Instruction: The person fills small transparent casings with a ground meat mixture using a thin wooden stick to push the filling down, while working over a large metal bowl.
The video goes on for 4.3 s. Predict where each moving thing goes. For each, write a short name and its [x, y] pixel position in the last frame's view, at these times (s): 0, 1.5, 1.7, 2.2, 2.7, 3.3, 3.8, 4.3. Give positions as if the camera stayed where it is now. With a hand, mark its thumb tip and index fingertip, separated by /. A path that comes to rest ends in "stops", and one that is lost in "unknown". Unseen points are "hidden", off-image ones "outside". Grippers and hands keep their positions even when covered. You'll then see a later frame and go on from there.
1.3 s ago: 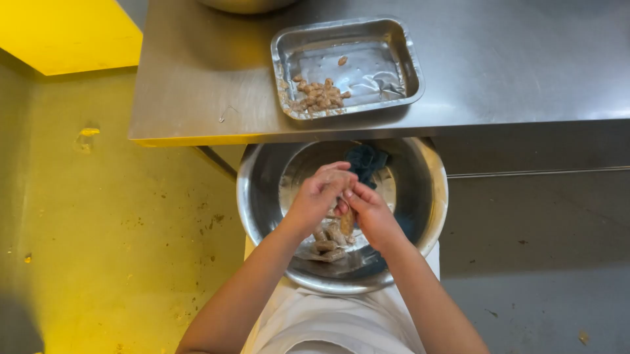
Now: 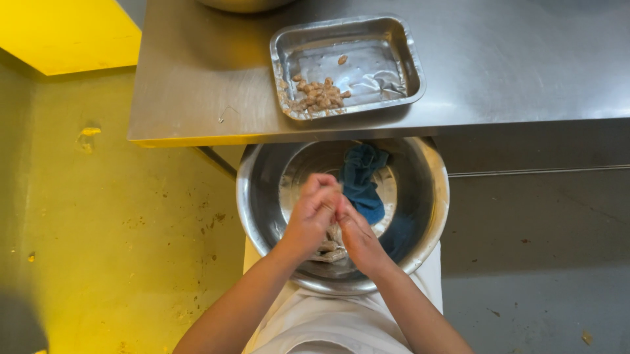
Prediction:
small sausage in clear casing: [340, 211] [338, 229] [321, 230] [342, 208] [363, 208] [351, 244] [351, 233] [352, 231]
left hand: [337, 195]/[341, 215] [329, 201]/[335, 207] [306, 185]/[310, 180] [234, 141]/[238, 131] [298, 169]/[302, 164] [293, 203]/[291, 201] [325, 213]/[333, 211] [352, 217]/[361, 216]
right hand: [334, 213]/[321, 210] [347, 203]/[344, 205] [331, 226]/[330, 224] [360, 197]/[356, 200] [385, 198]/[380, 197] [361, 236]/[359, 238] [367, 225]/[364, 225] [362, 223]/[356, 221]

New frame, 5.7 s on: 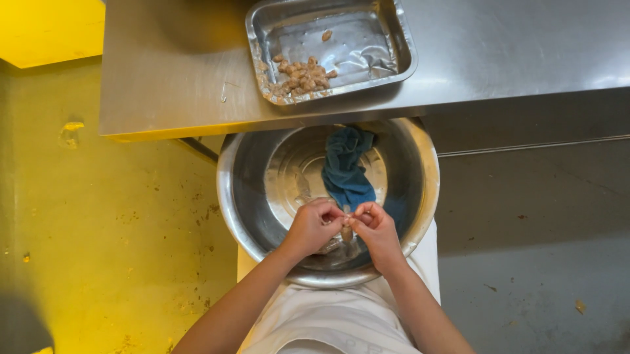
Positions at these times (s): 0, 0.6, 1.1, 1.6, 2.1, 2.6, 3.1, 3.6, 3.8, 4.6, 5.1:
blue cloth: [348, 167] [348, 167] [373, 207] [362, 170] stops
small sausage in clear casing: [346, 231] [367, 228] [387, 204] [360, 189] hidden hidden hidden hidden hidden hidden hidden
small sausage in clear casing: hidden hidden hidden hidden [315, 202] [327, 221] [342, 228] [352, 249] [357, 248] [431, 230] [351, 207]
left hand: [344, 221]/[343, 216] [358, 184]/[362, 181] [382, 185]/[376, 186] [364, 199]/[375, 176] [293, 180]/[292, 172] [316, 152]/[321, 159] [277, 156]/[275, 141] [340, 222]/[348, 213] [341, 227]/[346, 216] [312, 92]/[324, 81] [348, 197]/[355, 210]
right hand: [350, 220]/[359, 213] [366, 211]/[361, 212] [379, 192]/[374, 191] [377, 181]/[368, 178] [309, 189]/[310, 187] [329, 192]/[322, 191] [335, 205]/[329, 212] [338, 230]/[334, 232] [339, 224]/[335, 231] [429, 210]/[421, 228] [345, 188]/[344, 185]

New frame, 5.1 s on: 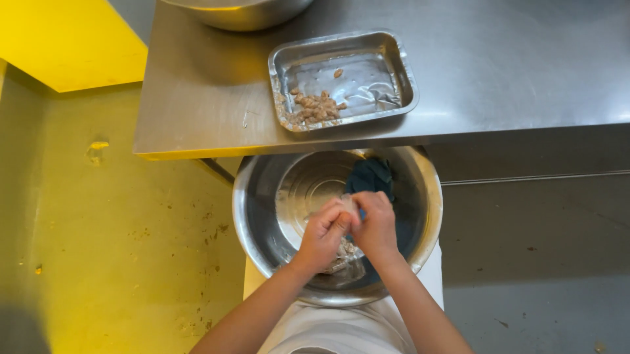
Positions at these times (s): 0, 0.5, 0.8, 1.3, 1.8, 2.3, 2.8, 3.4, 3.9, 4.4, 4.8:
blue cloth: [370, 180] [370, 180] [370, 180] [370, 180] [370, 180] [370, 180] [370, 180] [370, 180] [368, 195] [380, 205] [353, 187]
small sausage in clear casing: [354, 224] [322, 239] [336, 233] [335, 212] [339, 218] [352, 229] [350, 254] [361, 245] [386, 244] [389, 230] [362, 208]
left hand: [352, 214]/[358, 227] [310, 171]/[309, 170] [259, 144]/[251, 115] [329, 196]/[335, 190] [314, 166]/[321, 170] [349, 227]/[353, 217] [350, 247]/[348, 247] [363, 236]/[362, 234] [356, 225]/[359, 217] [376, 188]/[376, 191] [359, 219]/[365, 199]
right hand: [349, 207]/[348, 204] [335, 229]/[333, 230] [354, 221]/[348, 223] [355, 198]/[351, 200] [357, 209]/[353, 208] [363, 226]/[361, 222] [357, 244]/[356, 235] [367, 238]/[363, 232] [393, 224]/[383, 224] [381, 221]/[375, 219] [377, 207]/[372, 202]

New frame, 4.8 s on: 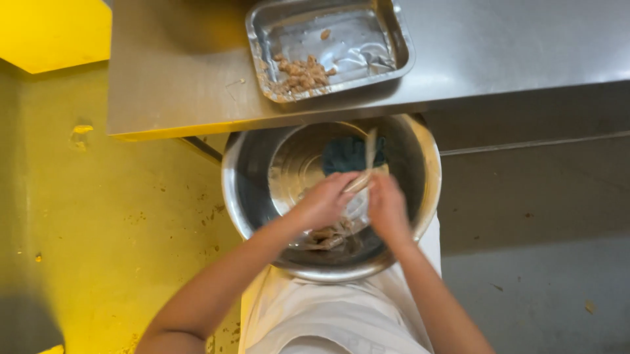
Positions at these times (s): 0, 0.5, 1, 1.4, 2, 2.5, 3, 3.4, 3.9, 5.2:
small sausage in clear casing: hidden [322, 225] [328, 230] [346, 227] [402, 217] [395, 202] [383, 198] [387, 212] [330, 215] [352, 223]
left hand: [354, 195]/[361, 173] [296, 190]/[298, 178] [322, 164]/[330, 172] [308, 175]/[309, 158] [327, 149]/[329, 160] [263, 123]/[285, 79] [332, 167]/[331, 152] [307, 178]/[299, 149] [323, 180]/[330, 197] [354, 206]/[353, 205]
right hand: [374, 182]/[369, 176] [320, 234]/[321, 235] [335, 200]/[330, 206] [336, 204]/[330, 214] [398, 207]/[387, 217] [386, 187]/[375, 194] [372, 186]/[368, 194] [377, 201]/[375, 200] [338, 189]/[336, 193] [355, 219]/[352, 219]

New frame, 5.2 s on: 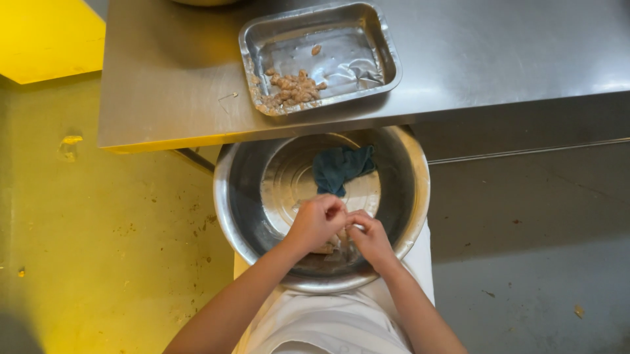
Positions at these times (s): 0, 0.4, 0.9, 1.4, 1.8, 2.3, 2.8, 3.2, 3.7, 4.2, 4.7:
blue cloth: [341, 168] [355, 171] [300, 196] [273, 197] [269, 185] stops
small sausage in clear casing: [344, 231] [374, 219] [327, 214] [280, 168] hidden hidden hidden hidden hidden hidden hidden
small sausage in clear casing: hidden hidden hidden hidden [304, 224] [299, 232] [314, 241] [328, 236] [420, 230] [355, 204] [327, 207]
left hand: [345, 215]/[344, 213] [342, 189]/[344, 182] [296, 177]/[295, 178] [276, 172]/[283, 165] [289, 215]/[285, 210] [301, 204]/[302, 215] [274, 166]/[278, 170] [318, 219]/[326, 199] [297, 119]/[292, 113] [320, 197]/[299, 154] [328, 188]/[331, 190]
right hand: [346, 227]/[343, 228] [378, 202]/[369, 201] [316, 204]/[311, 209] [296, 250]/[300, 243] [299, 224]/[300, 221] [301, 204]/[297, 204] [313, 222]/[304, 227] [325, 216]/[317, 218] [419, 217]/[407, 227] [342, 196]/[341, 199] [325, 201]/[325, 195]

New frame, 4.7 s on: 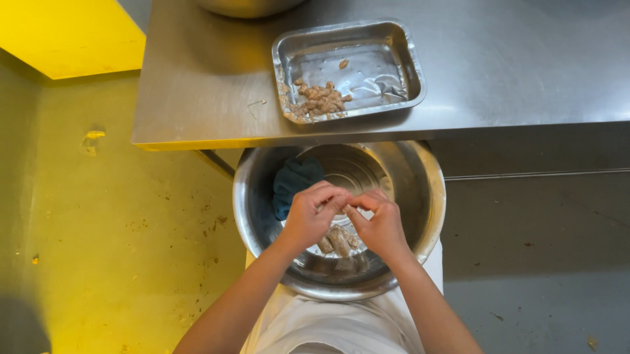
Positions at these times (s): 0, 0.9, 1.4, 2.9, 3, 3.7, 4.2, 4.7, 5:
blue cloth: [295, 184] [295, 184] [300, 189] [283, 188] stops
small sausage in clear casing: [346, 214] [345, 247] [359, 234] [303, 208] [289, 146] hidden hidden hidden hidden
small sausage in clear casing: hidden hidden hidden hidden [321, 238] [345, 222] [343, 240] [350, 223] [350, 223]
left hand: [350, 196]/[352, 198] [343, 237]/[342, 234] [322, 185]/[321, 171] [307, 210]/[315, 200] [293, 157]/[297, 147] [347, 197]/[348, 202] [334, 171]/[342, 183] [349, 197]/[356, 205] [326, 181]/[333, 198]
right hand: [344, 209]/[344, 203] [346, 242]/[345, 233] [365, 213]/[357, 215] [330, 231]/[322, 230] [321, 247]/[319, 248] [337, 239]/[342, 203] [352, 220]/[344, 227] [345, 211]/[336, 216] [347, 216]/[339, 225]

